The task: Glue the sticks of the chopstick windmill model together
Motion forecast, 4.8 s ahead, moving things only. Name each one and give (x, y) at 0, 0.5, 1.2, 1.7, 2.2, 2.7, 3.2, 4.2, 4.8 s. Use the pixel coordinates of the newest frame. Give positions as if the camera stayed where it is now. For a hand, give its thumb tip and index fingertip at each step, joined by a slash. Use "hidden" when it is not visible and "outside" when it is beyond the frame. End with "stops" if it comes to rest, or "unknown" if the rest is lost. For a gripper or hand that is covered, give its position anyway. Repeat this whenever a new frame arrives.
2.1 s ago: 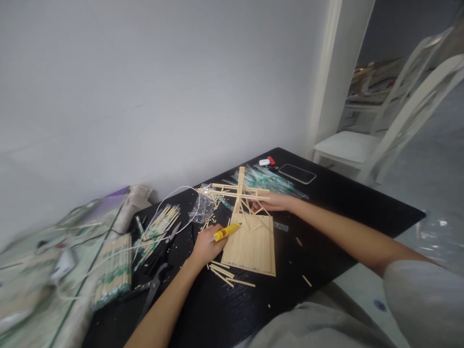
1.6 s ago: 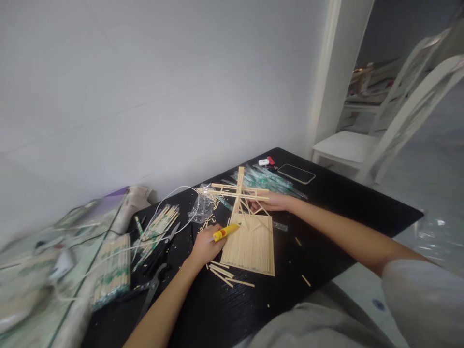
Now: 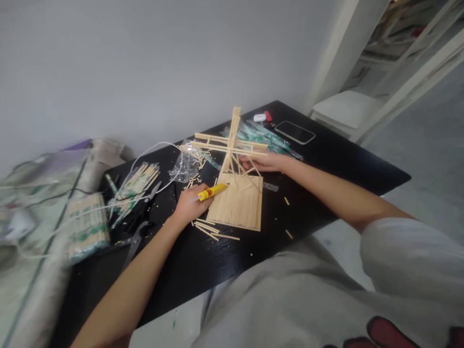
yellow hot glue gun: (212, 192) (215, 191) (216, 191) (217, 190) (218, 189) stops
left hand: (209, 196)/(206, 197) (212, 195)/(208, 197) (214, 195)/(210, 196) (214, 195)/(211, 196) (213, 195)/(212, 194) stops

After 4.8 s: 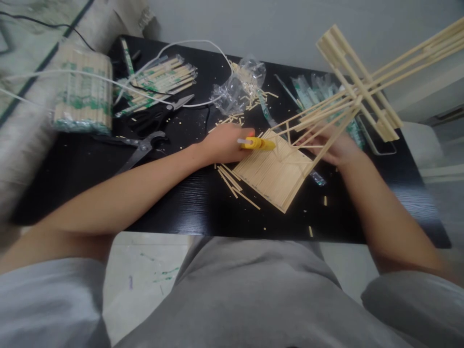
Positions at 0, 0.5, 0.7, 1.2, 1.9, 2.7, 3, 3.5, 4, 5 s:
yellow hot glue gun: (257, 143) (258, 144) (258, 143) (258, 143) (259, 143) (252, 146) (246, 146) (243, 143) stops
left hand: (245, 149)/(246, 146) (245, 149)/(247, 145) (246, 149)/(247, 145) (246, 149)/(248, 144) (247, 149)/(248, 144) (243, 149)/(240, 147) (240, 148)/(237, 148) (235, 145)/(233, 146) stops
right hand: (299, 127)/(306, 127) (297, 126)/(305, 127) (298, 127)/(306, 126) (299, 127)/(306, 127) (298, 128)/(306, 127) (295, 127)/(300, 128) (293, 126)/(295, 129) (300, 119)/(299, 128) (303, 116)/(298, 128) (296, 118)/(301, 128)

